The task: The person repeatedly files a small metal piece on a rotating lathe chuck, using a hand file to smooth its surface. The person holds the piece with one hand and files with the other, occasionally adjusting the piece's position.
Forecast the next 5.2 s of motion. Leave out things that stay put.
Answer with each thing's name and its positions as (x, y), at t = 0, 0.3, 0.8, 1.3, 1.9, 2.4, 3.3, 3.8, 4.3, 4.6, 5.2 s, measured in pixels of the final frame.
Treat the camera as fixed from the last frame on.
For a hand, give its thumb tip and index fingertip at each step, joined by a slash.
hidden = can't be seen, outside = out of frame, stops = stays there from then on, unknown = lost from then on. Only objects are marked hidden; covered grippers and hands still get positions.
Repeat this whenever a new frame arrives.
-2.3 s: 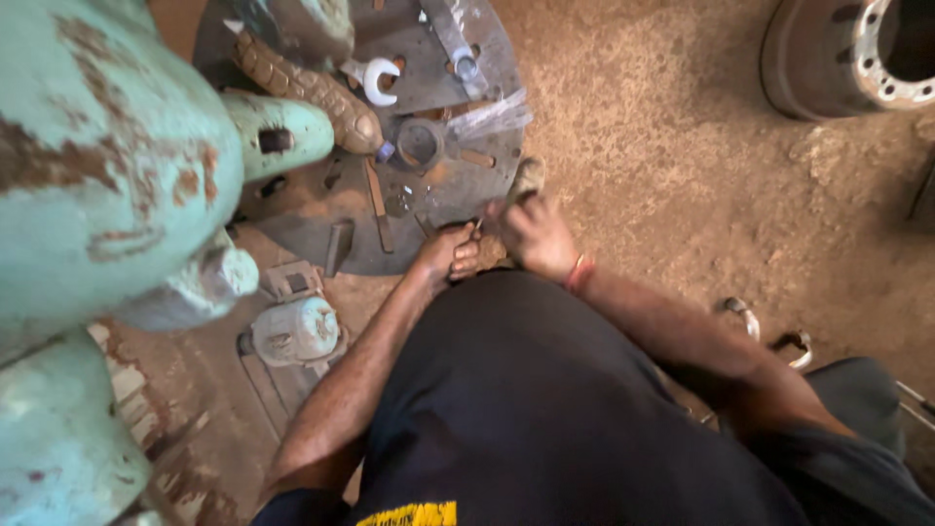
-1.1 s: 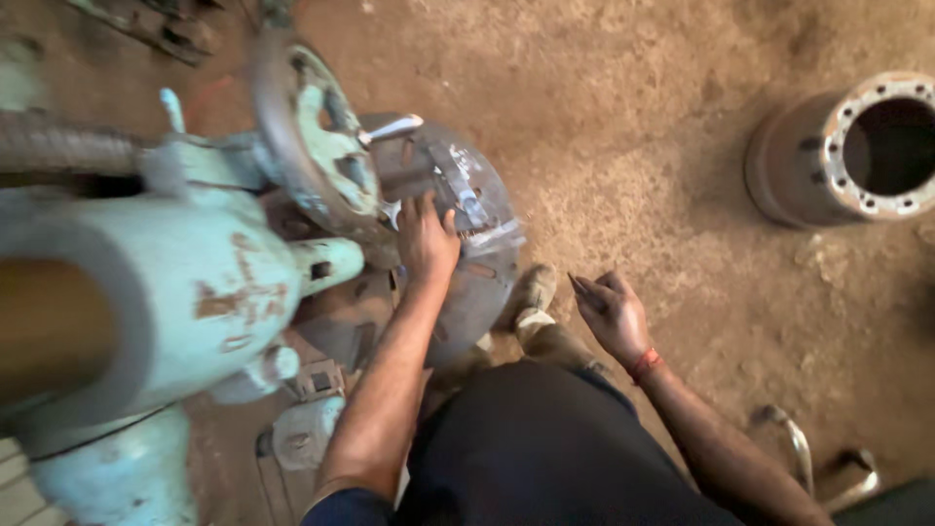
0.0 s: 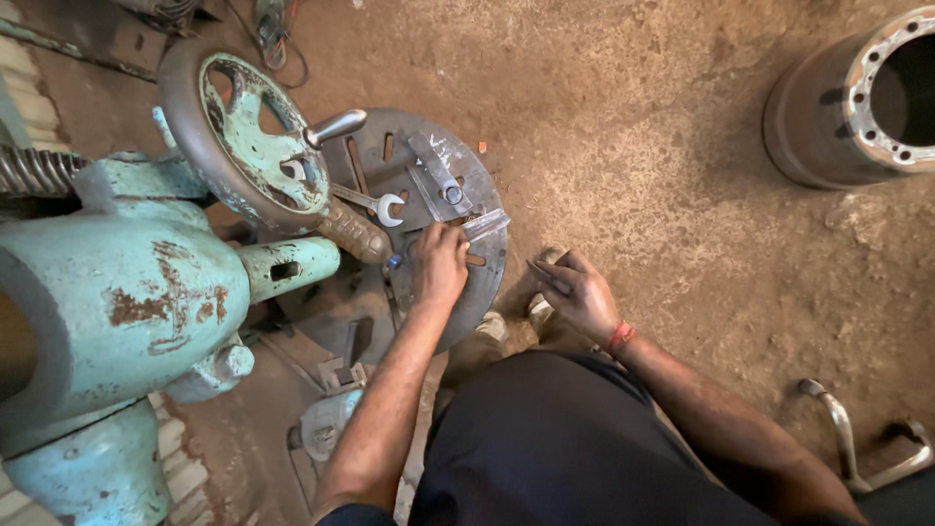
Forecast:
dark abrasive sheet used as a file: (548, 278) (540, 290) (496, 316) (517, 279) (519, 280) (514, 276) (519, 277) (505, 299) (510, 309) (510, 317) (510, 303)
thin metal strip: hidden (500, 294) (484, 322) (489, 314) (486, 314) (487, 316) (486, 317) (478, 326) (471, 273) (491, 292) (481, 320)
left hand: (467, 247)/(460, 240) (475, 300)/(488, 309) (473, 321)/(475, 333) (474, 319)/(478, 332) (473, 321)/(477, 336) (469, 325)/(474, 338) (468, 325)/(472, 338) (466, 324)/(471, 336) (472, 301)/(483, 304) (484, 319)/(485, 309) (468, 330)/(459, 330)
right hand: (543, 286)/(538, 264) (530, 295)/(525, 272) (494, 337)/(473, 309) (505, 325)/(487, 297) (504, 330)/(490, 306) (503, 332)/(483, 304) (501, 329)/(484, 298) (508, 341)/(490, 322) (502, 315)/(488, 293) (491, 335)/(479, 318) (502, 337)/(493, 314)

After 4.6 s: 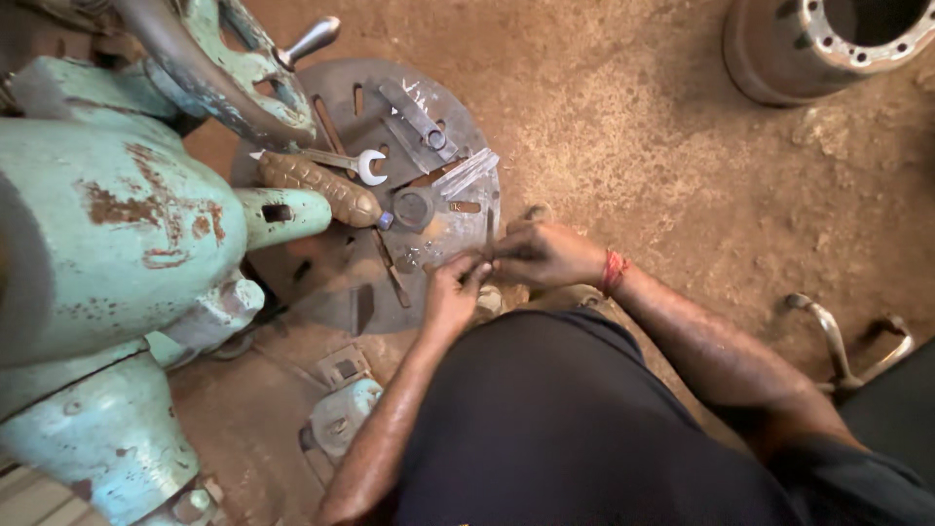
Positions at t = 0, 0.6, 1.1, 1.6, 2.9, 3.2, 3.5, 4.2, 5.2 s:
dark abrasive sheet used as a file: (514, 254) (511, 246) (499, 239) (509, 225) (523, 213) (551, 226) (566, 238) (551, 228) (534, 236)
thin metal strip: (489, 237) (483, 268) (473, 272) (482, 268) hidden (405, 136) stops
left hand: (487, 267)/(486, 258) (473, 279)/(463, 282) (470, 290)/(466, 295) (471, 291)/(469, 297) (436, 228)/(432, 236) (420, 175)/(399, 161) (443, 192)/(438, 184) (434, 195)/(438, 180) (477, 271)/(487, 283)
right hand: (498, 275)/(483, 261) (508, 282)/(494, 260) (499, 271)/(477, 243) (501, 269)/(477, 245) (520, 226)/(506, 206) (545, 236)/(537, 219) (557, 242)/(552, 225) (545, 241)/(537, 220) (526, 242)/(515, 224)

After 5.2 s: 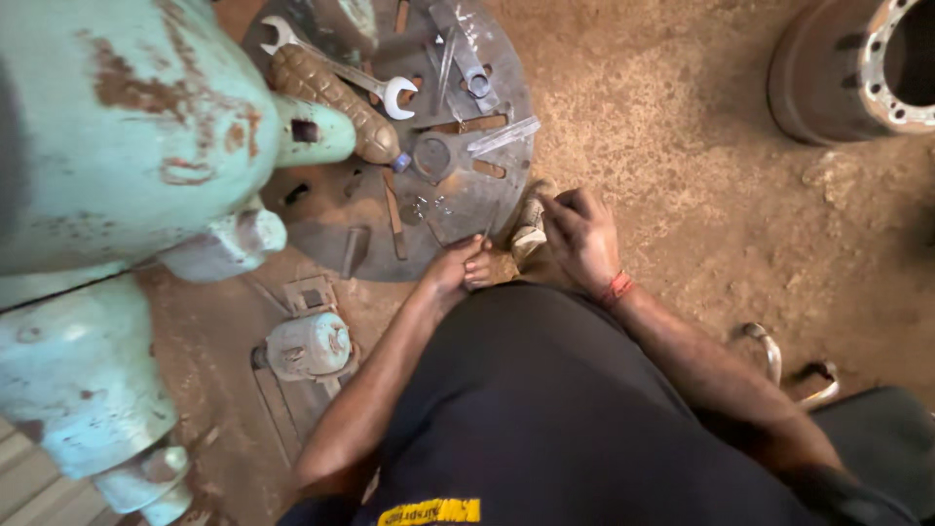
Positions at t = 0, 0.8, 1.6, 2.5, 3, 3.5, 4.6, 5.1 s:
dark abrasive sheet used as a file: (554, 218) (516, 208) (520, 201) (529, 192) (514, 210) (534, 186) (510, 211) (501, 221)
thin metal strip: (495, 222) (492, 233) (487, 241) (495, 231) (488, 246) (495, 229) (487, 224) (475, 220)
left hand: (479, 236)/(487, 251) (488, 241)/(493, 254) (478, 238)/(481, 250) (483, 235)/(488, 250) (485, 236)/(488, 252) (481, 235)/(487, 248) (478, 240)/(476, 230) (457, 240)/(460, 228)
right hand: (543, 222)/(538, 200) (512, 251)/(492, 214) (506, 245)/(488, 220) (514, 239)/(499, 210) (514, 247)/(495, 224) (516, 238)/(496, 210) (504, 249)/(494, 229) (487, 243)/(485, 216)

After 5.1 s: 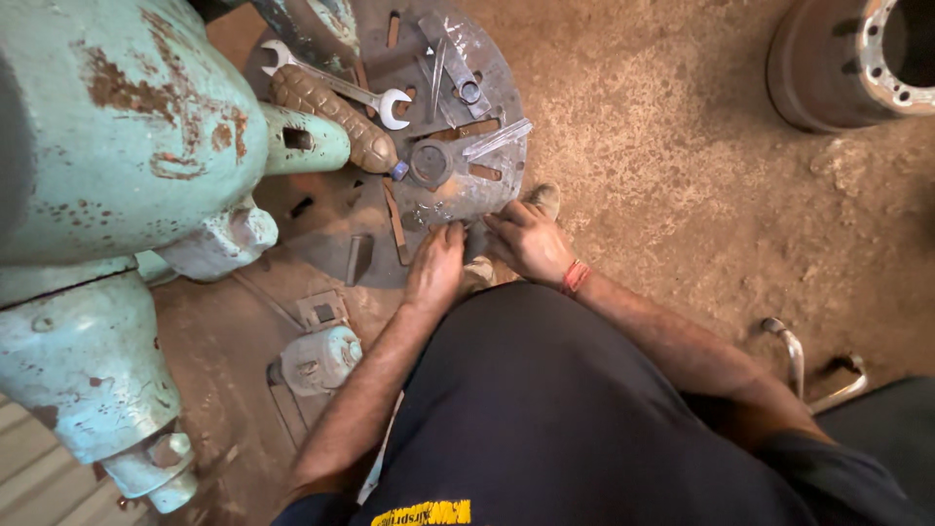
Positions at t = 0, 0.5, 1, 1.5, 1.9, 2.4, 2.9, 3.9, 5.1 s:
dark abrasive sheet used as a file: (500, 222) (502, 210) (524, 185) (506, 205) (511, 204) (519, 201) (523, 176) (557, 196) (526, 200)
thin metal strip: (475, 224) (476, 232) (491, 228) (486, 235) (488, 237) (491, 229) (494, 221) (475, 207) (488, 241)
left hand: (458, 244)/(460, 232) (464, 256)/(464, 248) (468, 253)/(465, 253) (475, 252)/(473, 255) (474, 252)/(473, 253) (486, 255)/(478, 253) (482, 254)/(478, 255) (465, 236)/(474, 236) (484, 239)/(488, 248)
right hand: (487, 245)/(483, 218) (496, 250)/(478, 218) (508, 252)/(496, 216) (506, 236)/(494, 210) (501, 237)/(486, 209) (514, 233)/(509, 221) (513, 224)/(501, 205) (548, 190)/(545, 184) (518, 240)/(497, 207)

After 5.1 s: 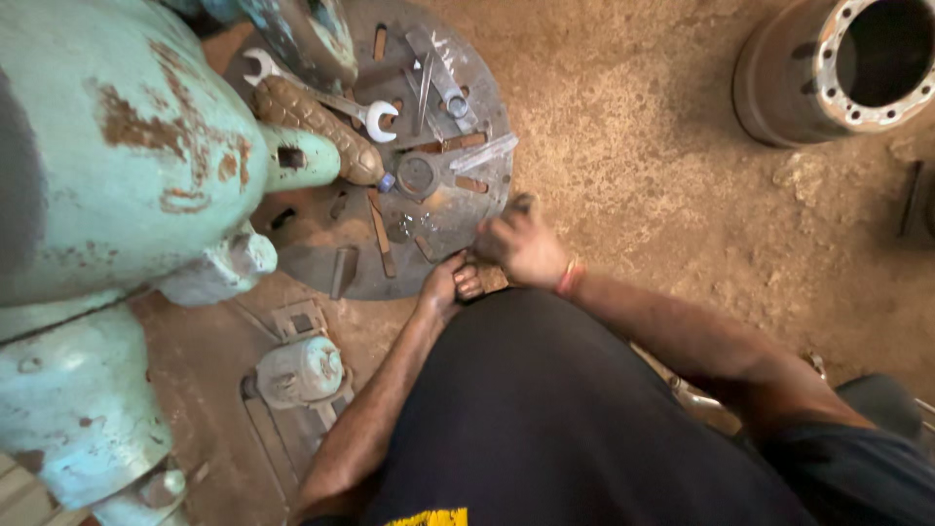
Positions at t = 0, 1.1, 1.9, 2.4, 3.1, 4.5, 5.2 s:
dark abrasive sheet used as a file: (511, 210) (516, 192) (519, 196) (528, 202) (530, 241) (497, 220) (499, 207)
thin metal strip: (473, 250) (482, 239) (483, 241) (489, 197) (490, 207) (474, 220) (475, 247)
left hand: (469, 248)/(473, 258) (466, 250)/(476, 259) (469, 246)/(482, 262) (475, 230)/(489, 235) (494, 241)/(503, 242) (459, 263)/(458, 265) (465, 262)/(461, 263)
right hand: (504, 250)/(483, 217) (492, 243)/(481, 220) (501, 246)/(486, 223) (521, 211)/(509, 186) (505, 246)/(488, 233) (491, 257)/(467, 227) (491, 245)/(468, 219)

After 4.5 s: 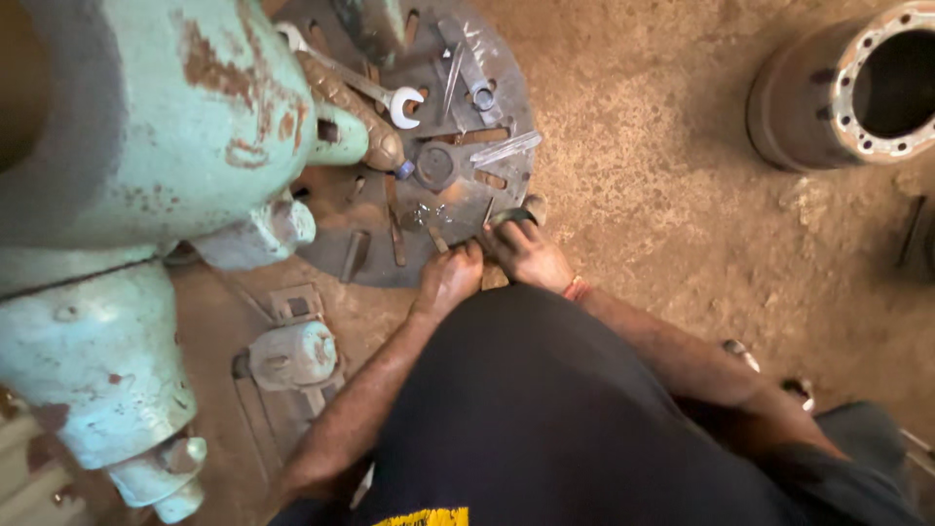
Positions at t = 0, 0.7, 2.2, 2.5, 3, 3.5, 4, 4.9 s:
dark abrasive sheet used as a file: (511, 218) (514, 205) (521, 211) (521, 211) (528, 209) (544, 183) (576, 224) (556, 213)
thin metal strip: (486, 216) (484, 243) (490, 235) (487, 237) (490, 240) (467, 204) (432, 88) (430, 85)
left hand: (468, 258)/(466, 260) (473, 258)/(469, 258) (492, 261)/(486, 262) (492, 264)/(484, 262) (480, 257)/(475, 259) (469, 233)/(463, 228) (457, 143)/(445, 136) (464, 192)/(466, 198)
right hand: (502, 254)/(480, 222) (503, 242)/(482, 214) (506, 235)/(487, 207) (510, 238)/(490, 209) (516, 248)/(498, 212) (530, 215)/(514, 184) (575, 240)/(563, 215) (552, 229)/(547, 193)

